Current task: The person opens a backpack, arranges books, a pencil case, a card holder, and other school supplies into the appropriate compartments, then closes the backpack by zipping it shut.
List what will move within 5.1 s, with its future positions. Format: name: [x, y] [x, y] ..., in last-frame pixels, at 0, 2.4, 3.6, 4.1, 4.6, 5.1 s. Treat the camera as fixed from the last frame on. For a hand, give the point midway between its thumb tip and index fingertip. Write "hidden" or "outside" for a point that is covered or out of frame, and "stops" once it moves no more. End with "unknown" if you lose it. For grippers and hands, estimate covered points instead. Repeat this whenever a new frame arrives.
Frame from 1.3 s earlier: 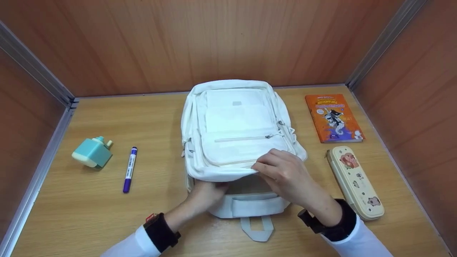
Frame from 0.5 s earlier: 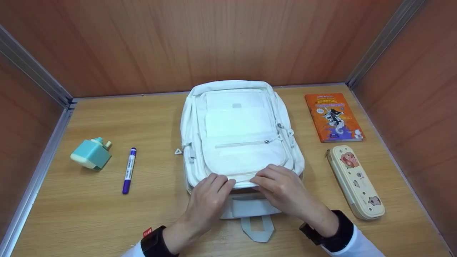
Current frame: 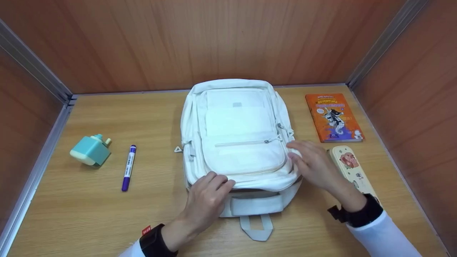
orange book: [333, 118] [335, 110] hidden [300, 173] [268, 217] [262, 190]
left hand: [229, 185] [226, 175] [225, 163] [226, 152] [226, 150] [225, 154]
right hand: [284, 151] [349, 115] unknown

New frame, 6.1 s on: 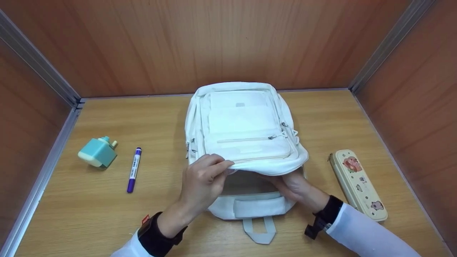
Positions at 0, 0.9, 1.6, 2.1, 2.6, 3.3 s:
white backpack: [243, 146] [244, 149] [242, 150] [241, 153] [239, 153] [236, 153]
left hand: [229, 166] [232, 181] [242, 200] [244, 201] [233, 210] [222, 208]
right hand: [263, 155] [278, 186] [278, 192] [267, 199] [282, 171] [293, 136]

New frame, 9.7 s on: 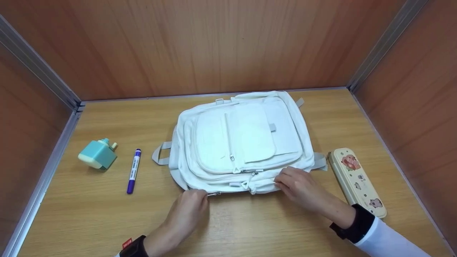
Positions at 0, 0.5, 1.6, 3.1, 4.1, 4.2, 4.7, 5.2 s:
left hand: [202, 202] [179, 192] [187, 212] [225, 219] [219, 213] [217, 212] [205, 201] [195, 190]
right hand: [272, 184] [273, 186] [289, 174] [266, 181] [243, 204] [244, 204] [250, 205] [253, 207]

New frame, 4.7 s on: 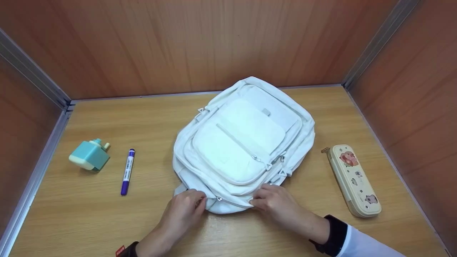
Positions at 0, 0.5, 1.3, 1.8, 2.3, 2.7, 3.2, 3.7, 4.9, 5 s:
left hand: [203, 201] [192, 190] [181, 178] [172, 167] [164, 173] [166, 184] [169, 193] [174, 204] [184, 210] [185, 209]
right hand: [248, 205] [252, 206] [263, 208] [269, 208] [276, 203] [279, 198] [278, 188] [280, 179] [270, 176] [257, 182]

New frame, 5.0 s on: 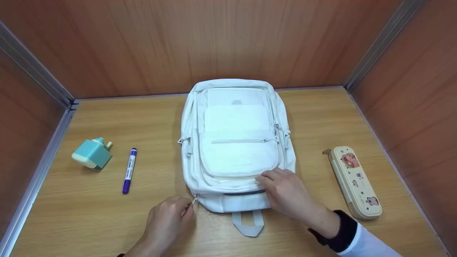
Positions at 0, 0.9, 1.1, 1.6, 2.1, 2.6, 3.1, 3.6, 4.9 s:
left hand: [186, 208] [175, 187] [170, 180] [169, 162] [168, 148] [173, 144] [213, 172] [246, 199] [224, 207]
right hand: [258, 182] [235, 193] [235, 193] [235, 195] [236, 196] [237, 195] [259, 192] [262, 191] [282, 158]

